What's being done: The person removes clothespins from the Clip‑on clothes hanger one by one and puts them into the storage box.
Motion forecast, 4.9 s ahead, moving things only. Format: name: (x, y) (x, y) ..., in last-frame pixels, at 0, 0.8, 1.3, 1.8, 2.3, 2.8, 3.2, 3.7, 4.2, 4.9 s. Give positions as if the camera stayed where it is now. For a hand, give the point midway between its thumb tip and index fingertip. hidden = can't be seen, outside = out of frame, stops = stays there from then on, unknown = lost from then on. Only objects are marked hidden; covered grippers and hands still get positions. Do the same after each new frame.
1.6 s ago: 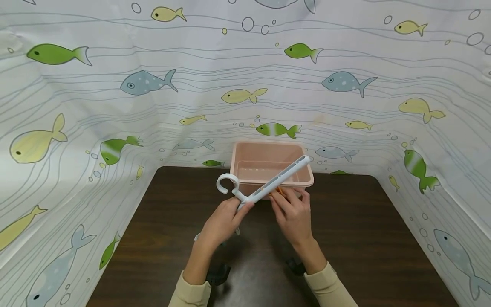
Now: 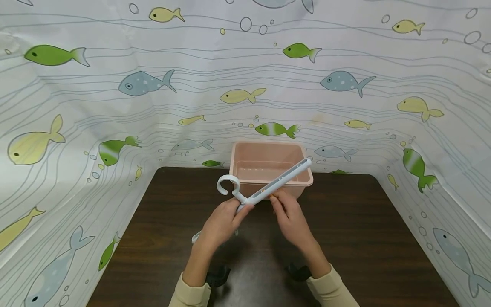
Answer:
white clip-on clothes hanger: (249, 202) (248, 200) (253, 198) (259, 198) (258, 200) (256, 201) (250, 198) (243, 195) (241, 197) (239, 197)
orange clothespin: hidden hidden hidden hidden hidden (274, 197) (274, 202) (271, 195) (283, 164) (286, 156)
left hand: (244, 211) (242, 210) (248, 207) (250, 207) (250, 207) (247, 209) (242, 207) (237, 206) (234, 208) (233, 207)
right hand: (265, 200) (265, 198) (271, 196) (276, 199) (280, 209) (278, 207) (267, 202) (267, 199) (282, 172) (284, 160)

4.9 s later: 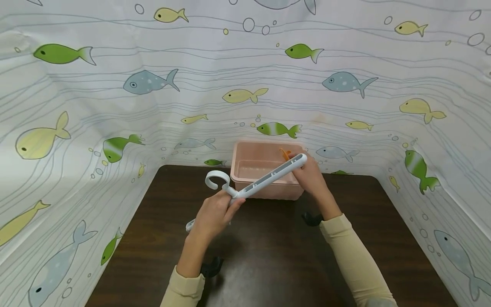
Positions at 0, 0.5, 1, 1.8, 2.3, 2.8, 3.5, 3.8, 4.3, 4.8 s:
white clip-on clothes hanger: (240, 195) (239, 194) (242, 197) (243, 202) (250, 204) (251, 205) (261, 201) (264, 204) (264, 206) (268, 205)
orange clothespin: (287, 155) (283, 163) (278, 172) stops
left hand: (234, 205) (232, 205) (235, 207) (235, 212) (243, 213) (243, 211) (237, 210) (239, 212) (238, 214) (231, 211)
right hand: (285, 159) (283, 162) (295, 163) (276, 183) (259, 204) (258, 205) (270, 202) (263, 207) (263, 213) (265, 211)

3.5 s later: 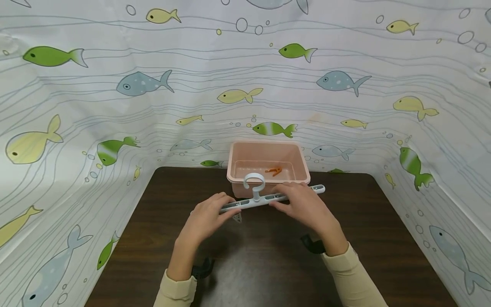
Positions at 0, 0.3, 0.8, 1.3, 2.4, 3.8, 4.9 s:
white clip-on clothes hanger: (257, 201) (260, 204) (260, 206) (264, 205) (269, 203) stops
white clothespin: (238, 217) (239, 218) (240, 218) (242, 217) (248, 214) (251, 215) (251, 216)
left hand: (233, 211) (235, 212) (235, 214) (227, 212) (216, 203) (209, 201) (210, 200)
right hand: (266, 202) (260, 207) (259, 213) (262, 211) (270, 211) (270, 209) (272, 214)

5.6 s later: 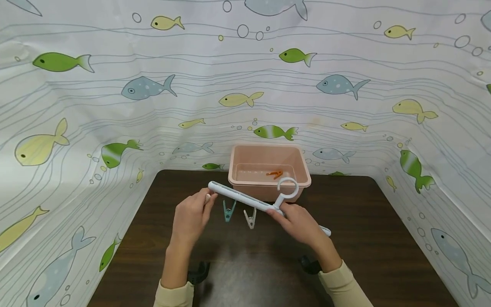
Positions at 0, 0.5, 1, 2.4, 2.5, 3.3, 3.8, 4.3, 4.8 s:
white clip-on clothes hanger: (271, 209) (268, 211) (268, 212) (288, 210) (290, 210) (303, 210) (310, 211) stops
beige clothespin: (208, 198) (208, 200) (204, 201) (219, 190) (221, 187) (241, 171) (243, 171) (245, 164) hidden
teal clothespin: (229, 211) (229, 216) (229, 216) (249, 208) (251, 208) (264, 203) (271, 203) stops
white clothespin: (250, 219) (248, 223) (248, 224) (266, 218) (268, 218) (280, 214) (287, 214) stops
left hand: (209, 197) (208, 197) (209, 200) (217, 192) (218, 189) (238, 171) (238, 170) (242, 164) (244, 158)
right hand: (269, 217) (265, 219) (265, 221) (285, 218) (287, 218) (300, 217) (306, 218) stops

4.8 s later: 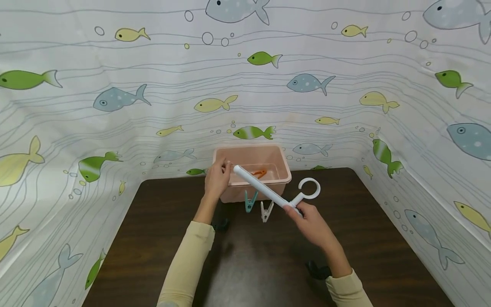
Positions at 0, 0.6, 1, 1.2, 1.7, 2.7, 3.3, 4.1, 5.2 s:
white clip-on clothes hanger: (287, 206) (282, 203) (277, 200) (270, 199) (263, 202) (267, 205) (268, 208) (266, 210) (262, 208)
teal clothespin: (249, 202) (243, 201) (239, 197) (232, 198) (223, 203) (222, 191) (229, 194) (226, 203) (224, 201)
white clothespin: (265, 212) (260, 210) (255, 207) (249, 207) (242, 208) (246, 210) (246, 211) (244, 211) (240, 215)
left hand: (224, 160) (226, 171) (231, 185) (229, 191) (225, 202) (230, 196) (232, 196) (231, 201) (224, 197)
right hand: (285, 213) (279, 210) (274, 208) (269, 207) (261, 208) (264, 212) (262, 215) (259, 217) (259, 219)

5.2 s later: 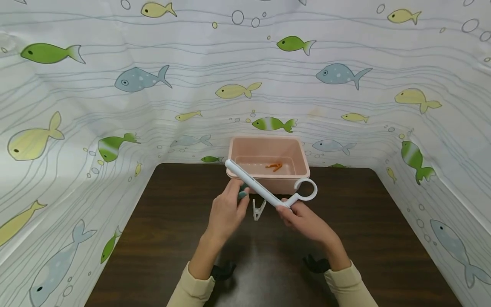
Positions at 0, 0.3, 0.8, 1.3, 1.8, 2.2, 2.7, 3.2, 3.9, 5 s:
white clip-on clothes hanger: (282, 206) (281, 204) (286, 204) (290, 204) stops
teal clothespin: (242, 194) (242, 194) (239, 187) (240, 177) (246, 171) (261, 158) (261, 156) hidden hidden hidden
white clothespin: (258, 211) (257, 208) (262, 205) (266, 204) (271, 202) (272, 202) (269, 205) (269, 206) (268, 206) (264, 194)
left hand: (243, 190) (243, 190) (241, 184) (239, 172) (247, 172) (253, 167) (252, 166) (253, 157) (256, 169) (273, 202)
right hand: (277, 217) (274, 214) (279, 212) (282, 212) stops

